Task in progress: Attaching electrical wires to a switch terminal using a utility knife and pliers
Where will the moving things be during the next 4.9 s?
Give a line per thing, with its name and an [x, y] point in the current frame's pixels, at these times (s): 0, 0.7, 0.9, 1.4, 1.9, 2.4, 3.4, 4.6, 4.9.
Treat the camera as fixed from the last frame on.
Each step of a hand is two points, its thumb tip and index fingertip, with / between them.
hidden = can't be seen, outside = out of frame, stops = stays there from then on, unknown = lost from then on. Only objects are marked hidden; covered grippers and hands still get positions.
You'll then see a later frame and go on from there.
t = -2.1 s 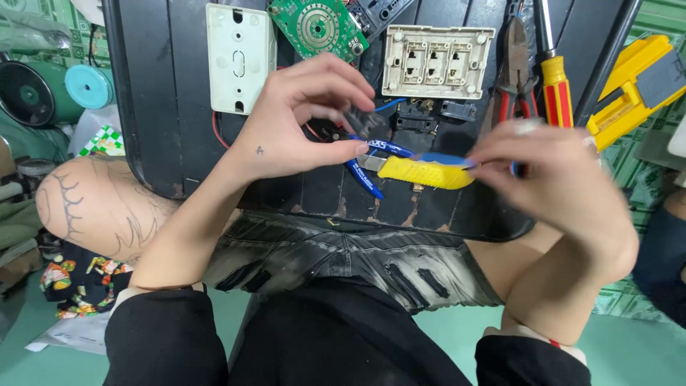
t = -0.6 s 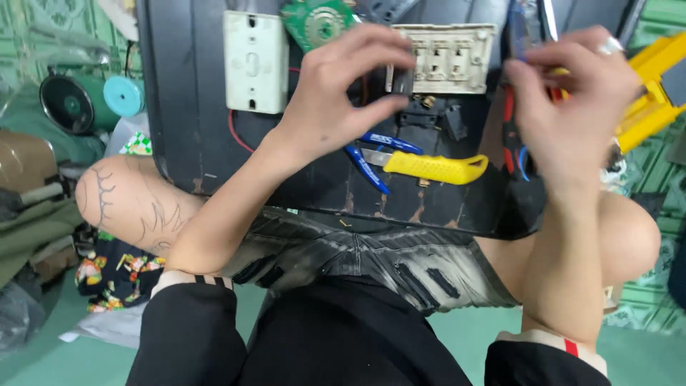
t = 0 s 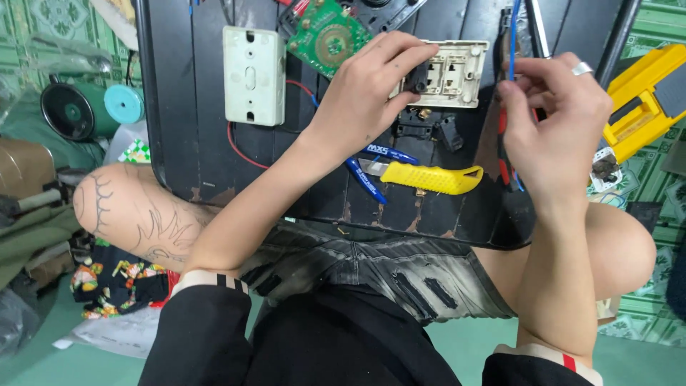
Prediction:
cream switch faceplate: [442, 73] [442, 73] [442, 73] [443, 78] [443, 84] [442, 82] [436, 85] [432, 83] [445, 88]
short blue wire: [511, 66] [516, 61] [507, 62] [487, 70] [479, 70] [532, 98] [542, 107] [599, 83] [565, 88]
black terminal cover: [417, 79] [377, 37] [412, 53] [413, 80] [412, 84] [413, 87] hidden hidden hidden
black terminal cover: [450, 134] [450, 134] [450, 134] [450, 134] [450, 134] [450, 134] [471, 118] [439, 78] [439, 93]
left hand: [413, 91]/[433, 49] [411, 44]/[406, 30] [431, 54]/[427, 45] [414, 90]/[417, 55] [411, 96]/[421, 59] [412, 97]/[419, 71] [396, 106]/[410, 61] [442, 92]/[459, 66] [436, 102]/[448, 75]
right hand: [511, 80]/[511, 71] [514, 74]/[514, 78] [503, 73]/[505, 78] [490, 80]/[492, 84] [480, 77]/[484, 80] [528, 124]/[514, 107] [466, 133]/[517, 128] [492, 86]/[569, 109] [489, 85]/[519, 80]

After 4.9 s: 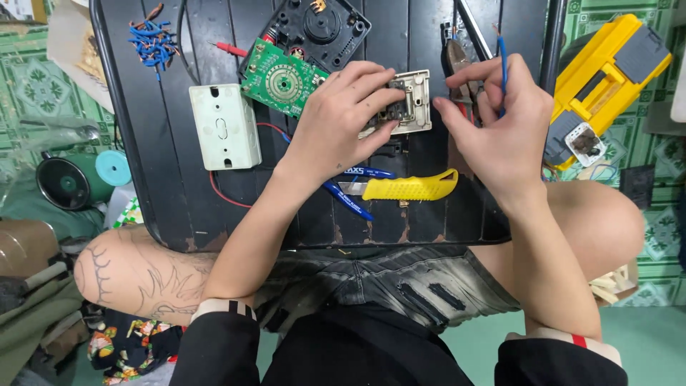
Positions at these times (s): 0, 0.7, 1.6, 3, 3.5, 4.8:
cream switch faceplate: [399, 104] [390, 104] [387, 105] [385, 108] [387, 110] [405, 125]
short blue wire: [504, 86] [459, 87] [454, 93] [446, 93] [442, 91] [412, 75]
black terminal cover: [394, 109] [387, 106] [381, 111] [374, 116] [374, 119] hidden
left hand: [395, 118]/[399, 92] [382, 118]/[385, 99] [376, 124]/[383, 98] [366, 123]/[368, 108] [376, 127]/[371, 104] [381, 134]/[391, 107]
right hand: [438, 94]/[461, 86] [421, 110]/[458, 113] [417, 109]/[452, 119] [409, 114]/[441, 117] [393, 110]/[435, 112] [407, 118]/[406, 115]

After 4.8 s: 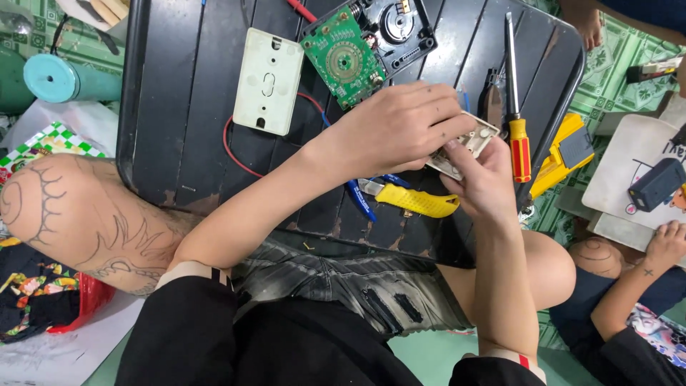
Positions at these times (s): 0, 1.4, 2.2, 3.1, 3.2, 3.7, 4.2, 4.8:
cream switch faceplate: [461, 145] [448, 151] [448, 165] [444, 165] [446, 161] [450, 138] [466, 99] [464, 97]
short blue wire: [466, 103] [455, 96] [472, 127] [464, 124] [467, 123] [481, 108] [558, 128] [584, 128]
black terminal cover: hidden hidden [436, 167] [435, 166] [441, 159] [443, 135] [459, 101] [459, 95]
black terminal cover: hidden hidden [464, 170] [458, 168] [461, 166] [462, 143] [477, 98] [469, 100]
left hand: [429, 145]/[463, 126] [435, 154]/[459, 132] [448, 165]/[456, 128] [447, 166]/[462, 137] [453, 177]/[465, 129] [416, 157]/[460, 91] [427, 120]/[463, 46] [423, 110]/[478, 48]
right hand: [447, 139]/[447, 136] [446, 149]/[446, 157] [467, 168]/[457, 152] [461, 171]/[448, 141] [462, 169]/[451, 139] [463, 144]/[456, 128] [548, 128]/[536, 131] [575, 135]/[550, 135]

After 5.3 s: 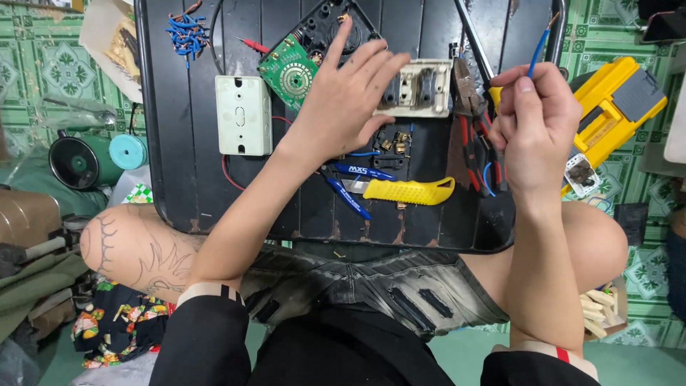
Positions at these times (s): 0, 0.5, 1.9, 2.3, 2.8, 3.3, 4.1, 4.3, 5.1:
short blue wire: [531, 71] [517, 76] [407, 97] [417, 107] [410, 97] [410, 100] [411, 109] [414, 111] [407, 108]
left hand: [396, 119]/[406, 57] [393, 129]/[409, 62] [379, 83]/[375, 95] [394, 108]/[393, 107] [386, 99]/[385, 100] [389, 103]/[387, 103] [382, 104]/[390, 108] [388, 112]/[390, 113] [384, 106]/[386, 109]
right hand: [522, 78]/[499, 88] [510, 83]/[489, 92] [422, 86]/[415, 84] [426, 95]/[421, 97] [423, 105]/[424, 100] [423, 106]/[420, 103] [423, 109]/[423, 106] [425, 111]/[423, 106] [419, 108]/[415, 109]

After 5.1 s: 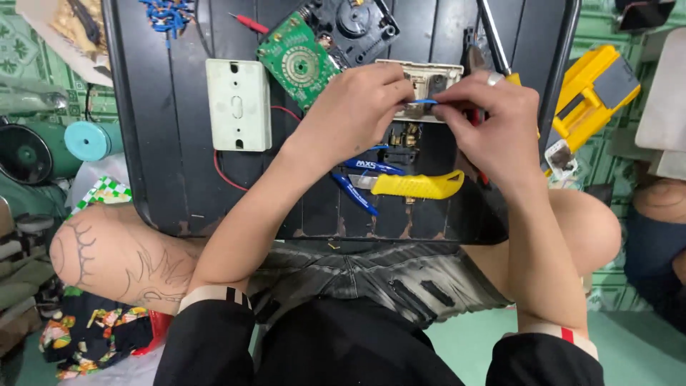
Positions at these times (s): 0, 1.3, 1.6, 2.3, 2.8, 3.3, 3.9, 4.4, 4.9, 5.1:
short blue wire: [424, 102] hidden hidden [437, 99] [427, 102] [446, 93] [471, 81] [478, 85] [472, 109] [479, 113]
left hand: [400, 98]/[402, 102] [399, 93]/[418, 100] [410, 99]/[414, 106] [413, 100]/[412, 104] [413, 101]/[416, 97] unknown
right hand: [437, 102]/[435, 103] [442, 101]/[434, 96] [444, 105]/[433, 101] [439, 109]/[435, 92] [443, 108]/[437, 95] [469, 86]/[472, 89] [454, 104]/[465, 94] [443, 116]/[481, 53] [438, 120]/[457, 84] [441, 118]/[459, 92]

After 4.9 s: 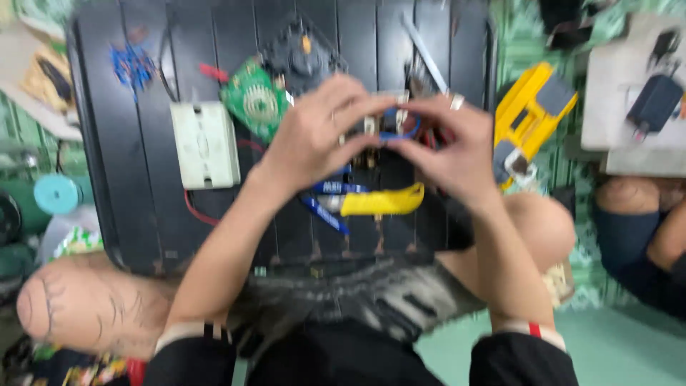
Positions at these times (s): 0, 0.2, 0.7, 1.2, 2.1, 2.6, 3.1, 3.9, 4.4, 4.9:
short blue wire: [412, 129] [418, 131] [421, 131] [416, 133] [416, 138] [450, 126] [456, 147] [431, 163] [431, 160] [423, 188]
left hand: [384, 137]/[389, 101] [382, 129]/[391, 103] [379, 125]/[390, 111] [377, 121]/[389, 112] [377, 124]/[381, 129] [292, 174]/[296, 162] [276, 239]/[254, 226] [276, 227]/[261, 215] [278, 223]/[265, 209] [404, 192]/[404, 178]
right hand: [386, 141]/[396, 108] [387, 138]/[399, 115] [391, 138]/[396, 115] [387, 139]/[393, 114] [390, 142]/[393, 115] [426, 132]/[436, 115] [432, 143]/[442, 136] [417, 186]/[417, 153] [419, 173]/[410, 153] [415, 190]/[407, 156]

